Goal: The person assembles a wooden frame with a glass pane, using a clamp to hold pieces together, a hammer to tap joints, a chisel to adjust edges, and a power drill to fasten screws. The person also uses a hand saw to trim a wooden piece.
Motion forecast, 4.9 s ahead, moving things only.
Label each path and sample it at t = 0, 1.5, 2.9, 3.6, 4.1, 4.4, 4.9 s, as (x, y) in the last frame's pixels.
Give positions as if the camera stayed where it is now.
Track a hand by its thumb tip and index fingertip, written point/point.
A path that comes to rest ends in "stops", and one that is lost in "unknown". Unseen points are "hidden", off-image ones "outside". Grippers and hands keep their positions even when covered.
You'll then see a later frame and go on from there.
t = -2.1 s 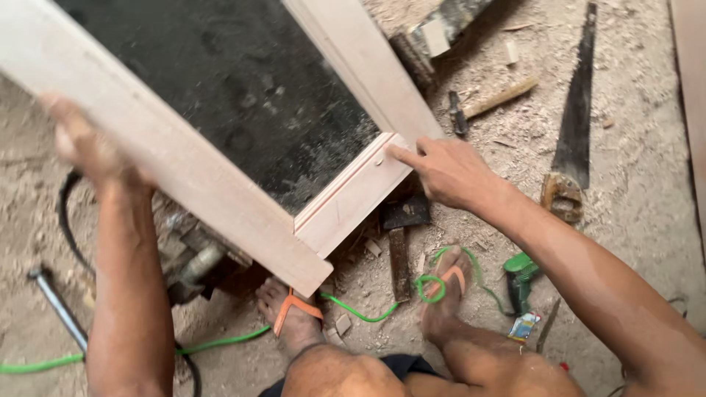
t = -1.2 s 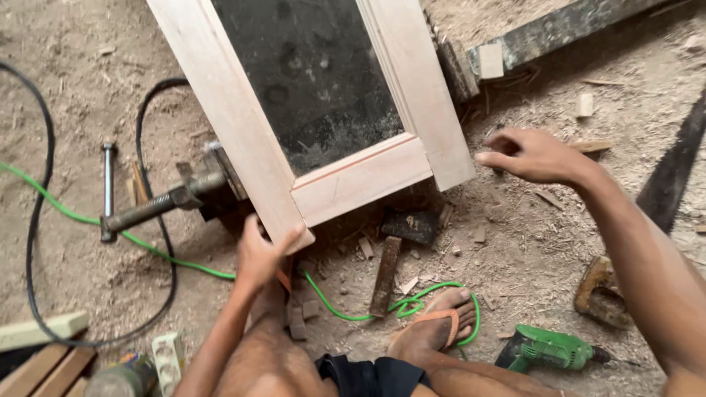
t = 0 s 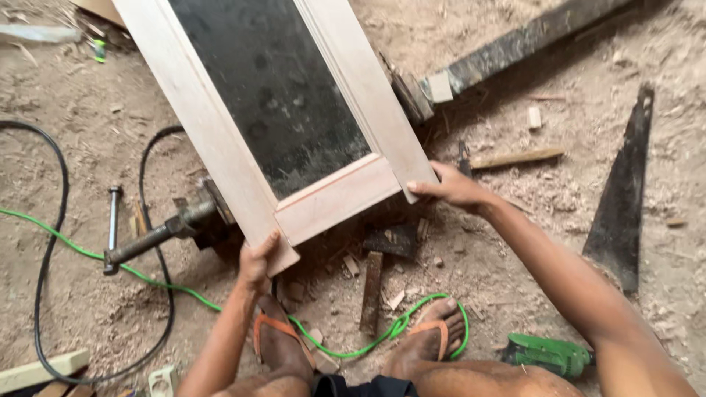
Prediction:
wooden frame with glass pane: (270, 94) (252, 60) (266, 96) (271, 103) (264, 104) (260, 103) (260, 99)
small wooden block: (440, 87) (444, 83) (404, 94) stops
left hand: (276, 234)/(277, 225) (260, 219)/(270, 215) (271, 216)/(277, 217) (254, 225)/(268, 222) (235, 222)/(250, 207) (233, 222)/(246, 211) (229, 220)/(243, 211)
right hand: (410, 189)/(411, 170) (440, 93)/(457, 103) (417, 99)/(424, 101) (445, 122)/(448, 137) (404, 168)/(411, 155) (407, 170)/(400, 175) (407, 167)/(394, 170)

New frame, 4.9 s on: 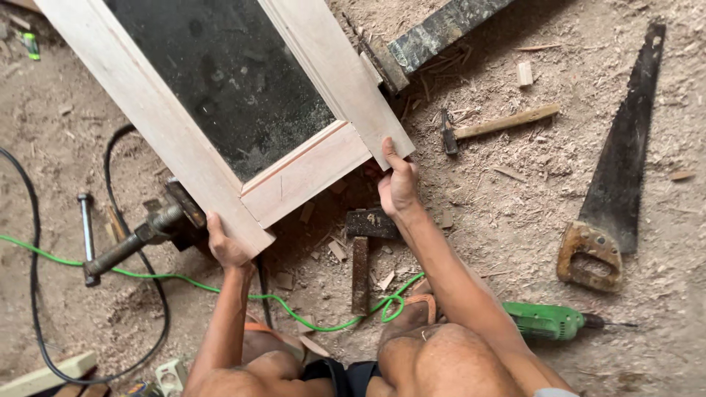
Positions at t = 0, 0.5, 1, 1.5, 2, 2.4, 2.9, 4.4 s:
wooden frame with glass pane: (221, 83) (236, 81) (247, 72) (308, 88) (298, 81) (293, 77) (289, 90) (286, 116)
metal clamp screw with sliding handle: (116, 255) (116, 255) (116, 255) (116, 255) (137, 244) (111, 253) (124, 251) (108, 257)
left hand: (209, 215)/(224, 202) (221, 210)/(241, 192) (243, 207)/(266, 194) (83, 286)/(99, 285) (109, 253)/(106, 239) (1, 216)/(48, 212) (115, 315)/(128, 305) (21, 363)/(74, 352)
right hand: (387, 143)/(375, 147) (397, 136)/(392, 127) (411, 128)/(422, 121) (428, 128)/(433, 119) (429, 123)/(425, 111) (423, 127)/(429, 119) (418, 130)/(414, 120) (416, 136)/(413, 133)

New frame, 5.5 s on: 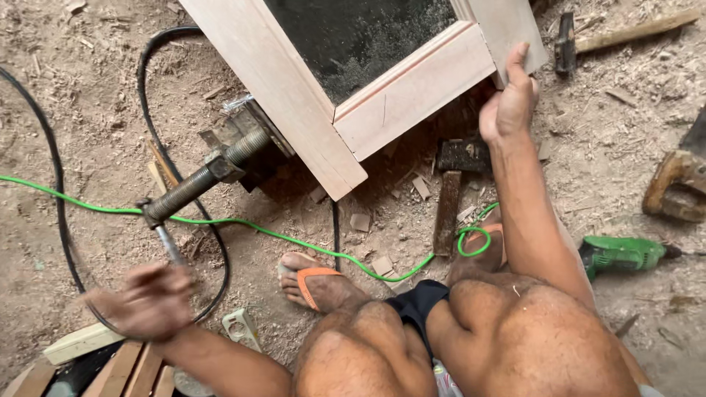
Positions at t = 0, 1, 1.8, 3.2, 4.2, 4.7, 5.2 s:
wooden frame with glass pane: (359, 46) (340, 35) (334, 30) (314, 4) outside outside outside
metal clamp screw with sliding handle: (180, 195) (175, 192) (175, 192) (172, 200) (167, 194) stops
left hand: (109, 292)/(169, 265) outside (109, 189)/(130, 192) (176, 230)/(152, 232) (118, 211)/(146, 201) (113, 206)/(138, 200) (31, 156)/(69, 158)
right hand: (521, 47)/(504, 45) (509, 48)/(498, 45) (511, 48)/(507, 49) outside (518, 42)/(485, 46) (512, 44)/(493, 44) (511, 41)/(479, 38)

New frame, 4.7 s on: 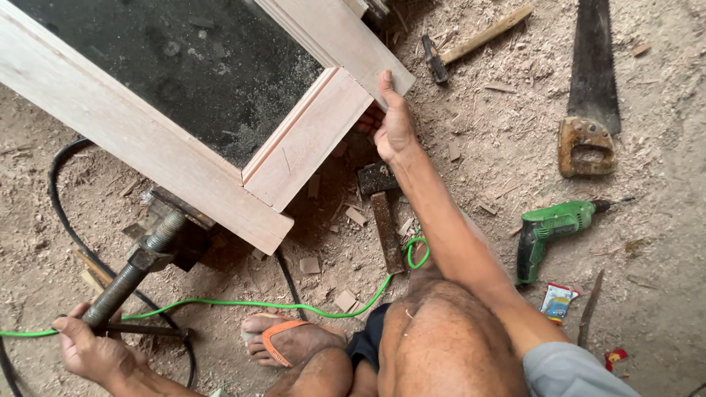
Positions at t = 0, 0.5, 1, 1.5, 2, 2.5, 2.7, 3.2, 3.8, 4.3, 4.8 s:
wooden frame with glass pane: (182, 72) (202, 79) (231, 102) (232, 86) (244, 83) (246, 80) (238, 74) (239, 76) (243, 73) (249, 80) (230, 82)
hatchet with wooden handle: (382, 210) (382, 210) (382, 210) (382, 210) (386, 194) (323, 199) (320, 196) (321, 196) (296, 181) (281, 178) (279, 180)
left hand: (58, 326)/(86, 311) outside/(2, 292) outside (222, 279)/(224, 268) (264, 188)/(266, 185) (263, 183)/(264, 182) (264, 186)/(267, 184) (263, 184)/(267, 183) (249, 185)/(256, 181) (248, 185)/(255, 180) (238, 200)/(244, 189)
right hand: (389, 74)/(382, 74) (388, 71)/(367, 73) (393, 72)/(389, 70) (379, 193)/(403, 206) (365, 205)/(367, 200) (323, 206)/(319, 187) (325, 204)/(325, 186) (316, 201)/(331, 187) (296, 190)/(309, 171) (304, 184)/(301, 170) (303, 190)/(301, 172)

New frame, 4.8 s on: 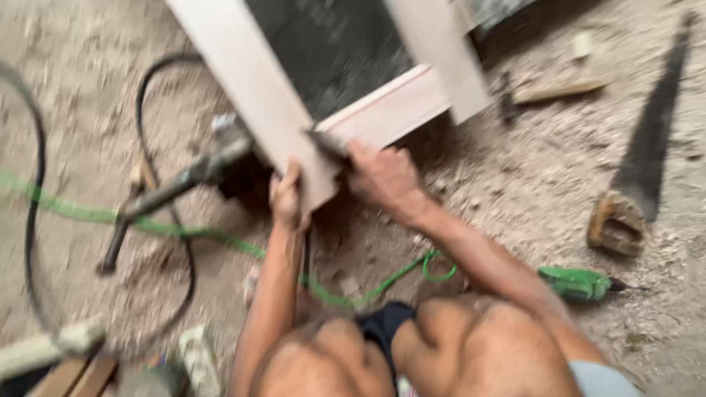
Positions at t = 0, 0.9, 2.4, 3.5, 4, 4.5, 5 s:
wooden frame with glass pane: (325, 55) (292, 21) (293, 11) (306, 44) (287, 20) stops
hatchet with wooden handle: (340, 152) (469, 175) (481, 138) (481, 134) (481, 128) (470, 131) (469, 126)
left hand: (290, 160)/(297, 153) (393, 116)/(402, 88) (384, 113)/(398, 86) (392, 113)/(401, 87) (415, 100)/(422, 72) (405, 101)/(420, 74) (403, 101)/(420, 72)
right hand: (354, 169)/(358, 153) (443, 174)/(444, 180) (478, 143)/(474, 153) (473, 148)/(484, 158) (465, 140)/(475, 130) (462, 135)/(475, 130) (459, 132)/(480, 117)

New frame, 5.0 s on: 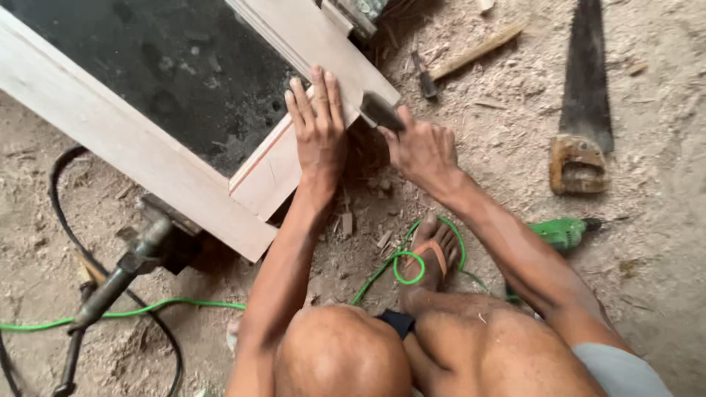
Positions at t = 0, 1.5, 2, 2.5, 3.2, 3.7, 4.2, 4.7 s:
wooden frame with glass pane: (165, 77) (204, 93) (237, 102) (239, 101) (240, 108) (236, 105) (197, 96) (194, 88)
metal clamp screw with sliding handle: (101, 299) (101, 299) (101, 299) (97, 297) (115, 289) (116, 291) (103, 297) (106, 295)
hatchet with wooden handle: (388, 118) (403, 185) (399, 209) stops
left hand: (324, 106)/(329, 72) (320, 222)/(321, 193) (133, 342)/(135, 340) (79, 354)/(70, 334) (122, 353)/(110, 383) (151, 306)/(118, 325) (156, 304)/(100, 332) (23, 313)/(53, 298)
right hand: (387, 122)/(404, 100) (380, 158)/(386, 172) (381, 89)/(362, 95) (376, 86)/(364, 80) (381, 88)/(362, 87) (380, 91)/(364, 91) (393, 111)/(376, 114) (395, 108)/(382, 109)

